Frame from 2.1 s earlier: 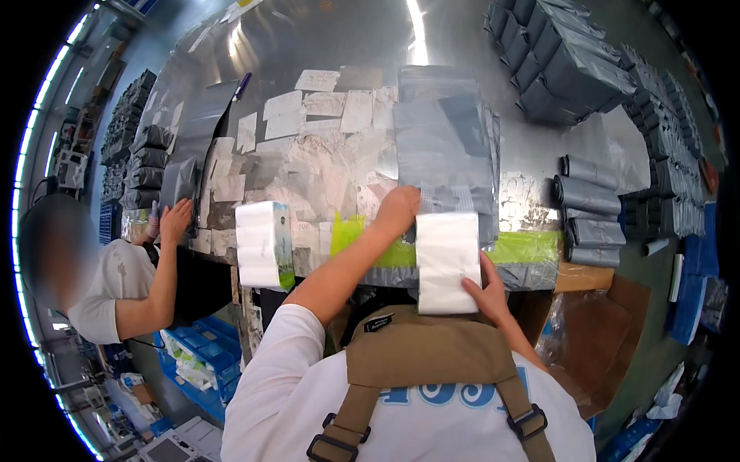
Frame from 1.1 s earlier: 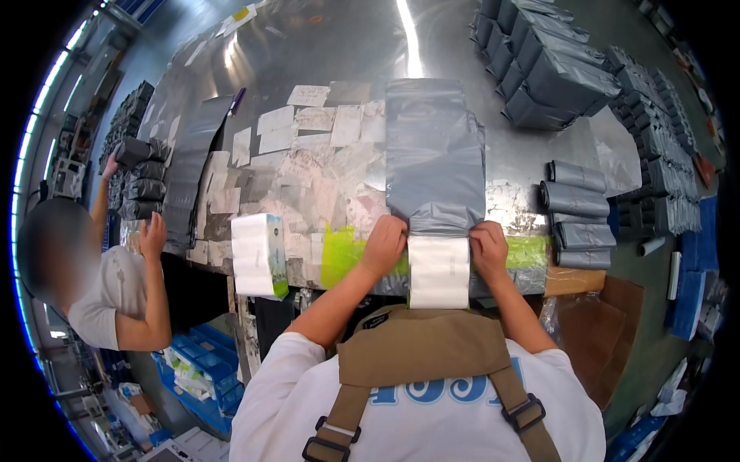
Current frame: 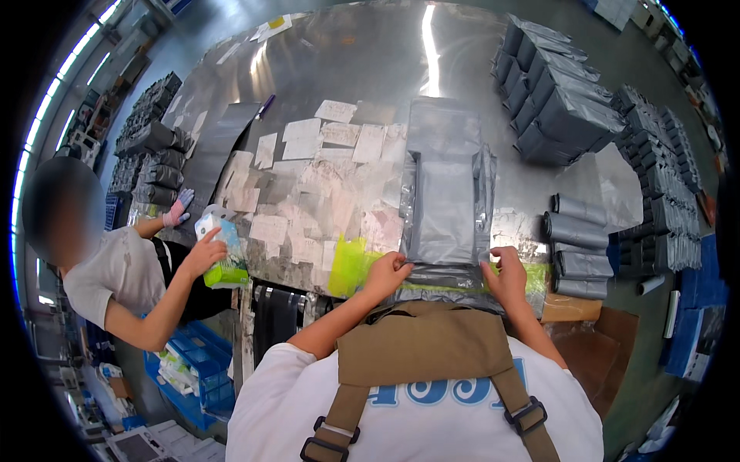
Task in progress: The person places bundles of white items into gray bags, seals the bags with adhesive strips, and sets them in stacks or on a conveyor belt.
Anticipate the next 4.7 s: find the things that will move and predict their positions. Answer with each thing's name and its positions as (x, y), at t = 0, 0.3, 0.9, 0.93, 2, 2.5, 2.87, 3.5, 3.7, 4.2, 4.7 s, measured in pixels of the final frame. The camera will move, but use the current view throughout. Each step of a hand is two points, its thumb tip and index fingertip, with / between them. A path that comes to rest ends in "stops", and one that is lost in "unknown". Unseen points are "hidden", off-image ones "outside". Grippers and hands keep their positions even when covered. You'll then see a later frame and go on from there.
gray plastic mailer bag: (446, 196) (448, 193) (445, 198) (445, 199) (444, 185) (444, 196) (439, 194) (558, 167) stops
left hand: (413, 265)/(404, 262) (417, 267)/(409, 272) (408, 258)/(407, 270) (407, 258)/(407, 270) (405, 234)/(402, 235) (412, 212)/(402, 218) (407, 209)/(408, 197) (437, 245)/(437, 220) (434, 248)/(434, 224) (442, 246)/(441, 222) (405, 260)/(402, 243)
right hand: (482, 266)/(488, 261) (439, 270)/(442, 260) (432, 287)/(435, 284) (442, 290)/(445, 287) (487, 236)/(483, 242) (469, 228)/(473, 226) (464, 201)/(475, 186) (578, 181)/(567, 153) (578, 170)/(584, 145) (588, 138)/(598, 135) (467, 234)/(467, 212)

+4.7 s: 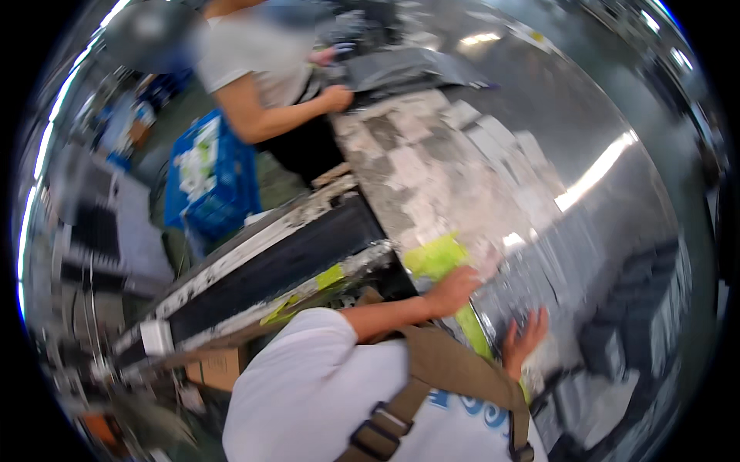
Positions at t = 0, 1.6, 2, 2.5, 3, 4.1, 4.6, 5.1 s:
white tissue pack: (156, 337) (239, 284) (390, 204) (504, 237) (548, 337) (506, 315) stops
gray plastic mailer bag: (538, 277) (538, 277) (538, 277) (538, 277) (533, 271) (541, 258) (535, 264) (510, 285)
left hand: (467, 293)/(480, 281) (247, 274)/(241, 266) (381, 198)/(378, 193) (454, 232)/(460, 207) (509, 282)/(516, 281) (513, 264)/(513, 262) (494, 270)/(505, 267) (448, 305)/(447, 303)
right hand: (518, 322)/(536, 309) (497, 320)/(503, 310) (434, 259)/(446, 240) (511, 261)/(521, 243) (550, 357)/(551, 348) (541, 313)/(541, 315) (526, 322)/(534, 319) (478, 361)/(479, 361)

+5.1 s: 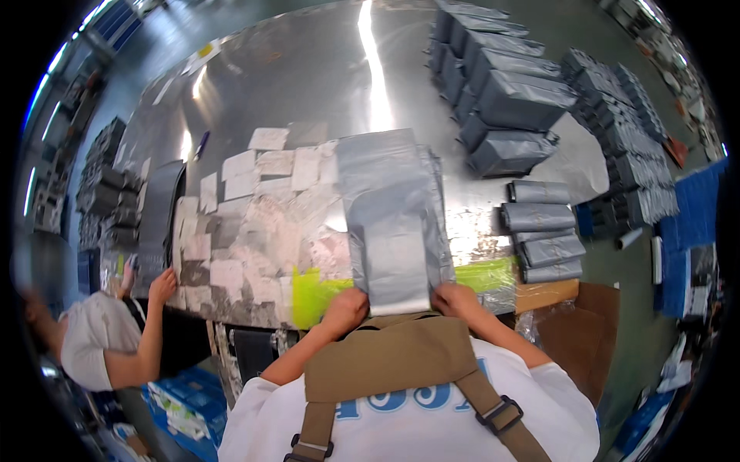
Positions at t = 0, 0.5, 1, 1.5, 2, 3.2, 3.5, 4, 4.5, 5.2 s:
gray plastic mailer bag: (390, 219) (388, 201) (388, 202) (389, 201) (384, 201) (378, 197) (379, 195) (385, 200) (387, 194) (538, 121)
left hand: (364, 303)/(362, 303) (368, 273)/(359, 271) (368, 270)/(369, 283) (354, 269)/(359, 274) (355, 275)/(372, 265) (339, 226)/(340, 243) (342, 226)/(346, 241) (359, 221)/(347, 215) (360, 210)/(351, 188) (384, 250)/(383, 242)
right hand: (437, 298)/(438, 297) (438, 267)/(440, 256) (382, 290)/(381, 283) (475, 300)/(476, 298) (461, 274)/(447, 269) (435, 213)/(443, 228) (429, 207)/(434, 223) (427, 214)/(430, 207) (416, 200)/(424, 174) (543, 142)/(536, 97)

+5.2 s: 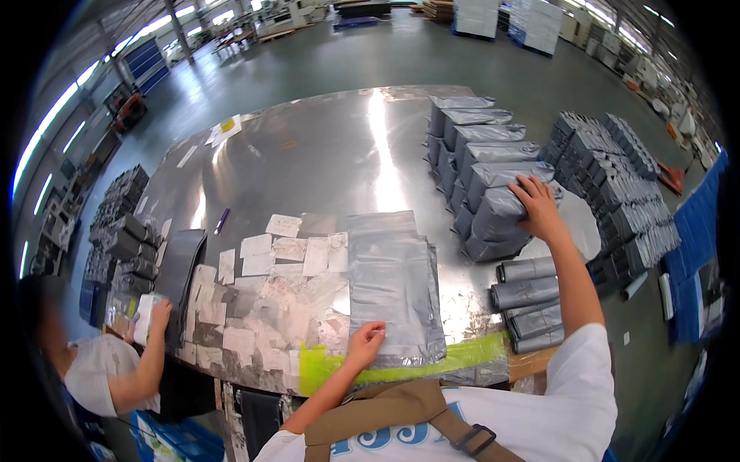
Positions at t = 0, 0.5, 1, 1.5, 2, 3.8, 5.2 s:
gray plastic mailer bag: (509, 213) (503, 225) (495, 197) (489, 194) stops
gray plastic mailer bag: (388, 289) (388, 289) (388, 289) (388, 289) (388, 289) (385, 286) (363, 302)
left hand: (381, 332)/(381, 325) (363, 349)/(362, 345) (346, 370)/(346, 368) (347, 387)/(343, 382) (336, 380)/(333, 375) (374, 302)/(351, 294) (258, 335)/(249, 341)
right hand: (523, 224)/(514, 185) (510, 225)/(506, 223) (488, 192)/(491, 189) (390, 338)/(383, 318) (379, 346)/(373, 326) (421, 300)/(441, 274) (371, 329)/(366, 315)

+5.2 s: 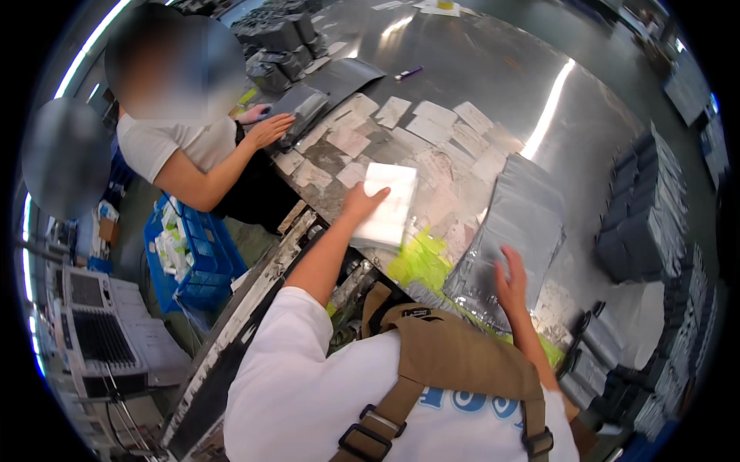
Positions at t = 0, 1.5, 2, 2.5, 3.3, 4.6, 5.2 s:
white tissue pack: (386, 204) (511, 319) (488, 320) (498, 312) (498, 312) hidden hidden
gray plastic mailer bag: (511, 237) (519, 231) (518, 225) (526, 226) (525, 218) (514, 232) (514, 224)
left hand: (386, 189)/(367, 189) (478, 276)/(484, 270) (481, 263)/(480, 262) (489, 263)/(491, 259) (484, 260)/(486, 242) (460, 270)/(467, 261) (470, 282)/(463, 276)
right hand: (498, 264)/(503, 249) (508, 342)/(524, 326) (500, 338)/(512, 324) (533, 296)/(536, 296) (525, 293)/(534, 283) (516, 310)/(517, 313) (485, 278)/(493, 269)

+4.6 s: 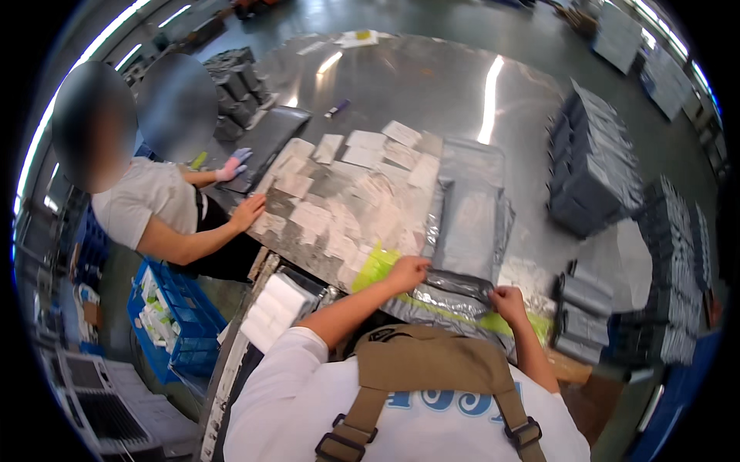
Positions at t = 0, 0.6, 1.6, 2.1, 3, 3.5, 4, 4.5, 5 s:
gray plastic mailer bag: (467, 225) (463, 218) (461, 221) (465, 214) (463, 216) (458, 233) (460, 232) (493, 233) (568, 231)
left hand: (424, 274)/(430, 265) (437, 283)/(429, 278) (417, 271)/(418, 282) (418, 277)/(437, 274) (426, 231)/(419, 247) (428, 245)/(424, 244) (439, 228)/(436, 220) (465, 239)/(462, 210) (464, 286)/(467, 257)
right hand: (492, 297)/(493, 299) (449, 274)/(456, 264) (537, 364)/(539, 362) (494, 296)/(485, 289) (492, 248)/(485, 262) (479, 259)/(478, 264) (475, 240)/(486, 230) (506, 243)/(512, 226) (589, 248)/(589, 218)

